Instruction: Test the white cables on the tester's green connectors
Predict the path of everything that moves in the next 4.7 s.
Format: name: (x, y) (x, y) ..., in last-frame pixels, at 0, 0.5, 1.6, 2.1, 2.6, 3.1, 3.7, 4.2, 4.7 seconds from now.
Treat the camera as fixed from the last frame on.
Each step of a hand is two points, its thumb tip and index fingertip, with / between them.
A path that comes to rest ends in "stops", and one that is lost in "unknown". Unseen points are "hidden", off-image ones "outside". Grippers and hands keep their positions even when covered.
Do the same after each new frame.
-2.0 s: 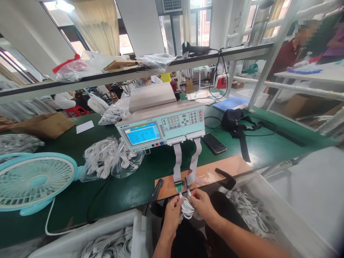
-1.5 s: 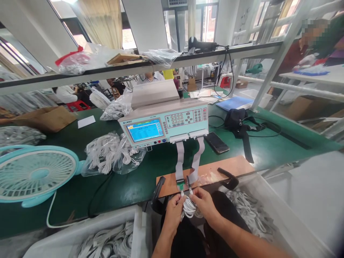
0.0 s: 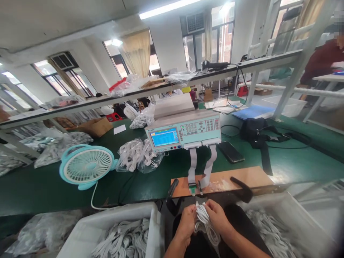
coiled white cable: (212, 234) (216, 235) (222, 225) (212, 244) (205, 241) (205, 216) (205, 212) stops
coiled white cable: hidden (207, 246) (215, 254) (210, 246) (205, 239) (200, 232) (197, 226) (197, 218) (199, 218)
left hand: (202, 204)/(204, 214) (207, 223)/(207, 233) (215, 230)/(218, 235) (205, 220)/(207, 231) (202, 219)/(203, 229) (199, 208)/(199, 207) (196, 200)/(200, 205) (194, 197)/(197, 204) (194, 197)/(196, 205)
right hand: (201, 203)/(207, 211) (242, 235)/(235, 218) (222, 218)/(216, 215) (217, 239)/(215, 243) (215, 235)/(214, 238) (203, 200)/(204, 206) (200, 195)/(202, 201) stops

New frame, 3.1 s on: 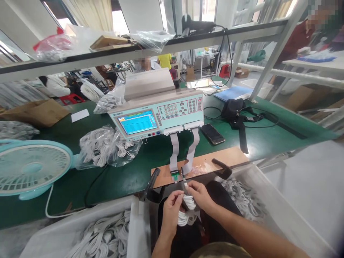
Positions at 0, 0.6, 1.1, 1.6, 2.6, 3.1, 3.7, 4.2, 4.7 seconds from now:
coiled white cable: (189, 201) (188, 198) (187, 197) (188, 196) (185, 194) (185, 193) hidden hidden hidden
coiled white cable: (184, 218) (180, 212) (181, 205) (182, 204) hidden hidden (194, 215) (200, 207) (189, 218)
left hand: (182, 195)/(182, 193) (179, 188)/(183, 191) (177, 185)/(180, 191) (177, 185)/(180, 191) (178, 182)/(181, 190) (180, 183)/(179, 193) (185, 205)/(184, 205) (199, 209)/(198, 207) (184, 203)/(185, 207)
right hand: (186, 187)/(188, 192) (184, 183)/(186, 188) (183, 183)/(185, 188) (183, 183)/(185, 188) (182, 185)/(183, 188) (182, 185)/(185, 189) (214, 204)/(209, 199) (205, 215)/(196, 195) (198, 219)/(188, 217)

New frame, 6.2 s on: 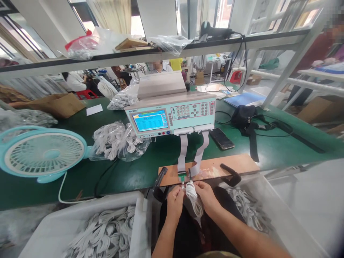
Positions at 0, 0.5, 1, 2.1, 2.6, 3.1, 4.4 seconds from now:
coiled white cable: hidden hidden hidden hidden hidden (161, 214) (204, 209)
coiled white cable: hidden hidden hidden hidden hidden (165, 234) (187, 228)
left hand: (184, 188)/(186, 196) (185, 188)/(187, 193) (184, 188)/(187, 191) outside unknown
right hand: (191, 184)/(193, 190) (191, 184)/(193, 190) (191, 184)/(193, 190) (190, 190)/(191, 185) (189, 190)/(191, 186) (190, 185)/(191, 189) (203, 195)/(207, 203)

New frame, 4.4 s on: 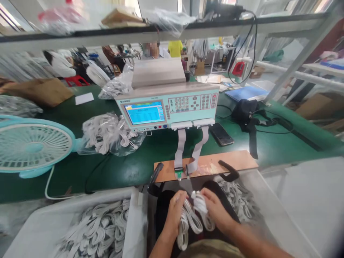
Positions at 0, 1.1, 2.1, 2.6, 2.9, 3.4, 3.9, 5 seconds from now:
coiled white cable: (202, 208) (208, 216) (196, 227) (190, 196) (190, 196) (191, 196) (190, 197) hidden
coiled white cable: (183, 226) (191, 245) (187, 245) (186, 220) (179, 218) (178, 212) (182, 215) (190, 223)
left hand: (185, 193)/(187, 200) (201, 206)/(201, 215) (195, 206)/(197, 209) (186, 187)/(186, 187) (184, 187)/(185, 193) (182, 185)/(183, 191) (181, 183)/(184, 188) (175, 190)/(183, 198)
right hand: (201, 194)/(205, 201) (213, 220)/(202, 207) (202, 217)/(198, 219) (191, 183)/(190, 190) (190, 182)/(189, 188) (189, 181)/(189, 187) (189, 181)/(188, 188) (233, 195)/(239, 198)

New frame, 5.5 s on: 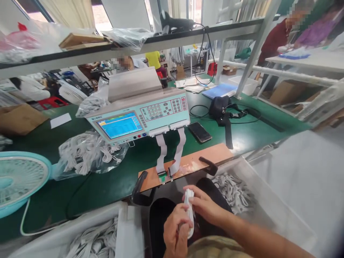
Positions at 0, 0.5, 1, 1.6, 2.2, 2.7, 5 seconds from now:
coiled white cable: (189, 211) (188, 206) (187, 209) (172, 218) (170, 226) (175, 199) hidden
left hand: (185, 223)/(191, 227) (185, 210)/(187, 206) (183, 214)/(183, 216) (169, 203)/(171, 206) (167, 205)/(168, 209) (169, 193)/(170, 195) outside
right hand: (189, 200)/(185, 191) (193, 213)/(183, 194) (190, 216)/(181, 198) (177, 220)/(173, 223) (176, 223)/(178, 226) (173, 189)/(176, 192) unknown

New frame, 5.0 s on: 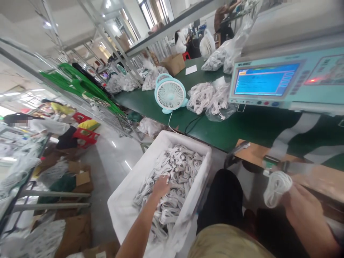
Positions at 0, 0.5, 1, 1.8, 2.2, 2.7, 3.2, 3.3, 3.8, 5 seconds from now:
coiled white cable: hidden hidden hidden (298, 218) outside (324, 249) (292, 231) (289, 231) (279, 226) (280, 194)
coiled white cable: hidden hidden hidden (281, 241) (272, 211) (267, 234) (264, 230) (263, 229) (260, 225) (257, 188)
left hand: (173, 182)/(173, 177) (172, 204)/(176, 193) unknown

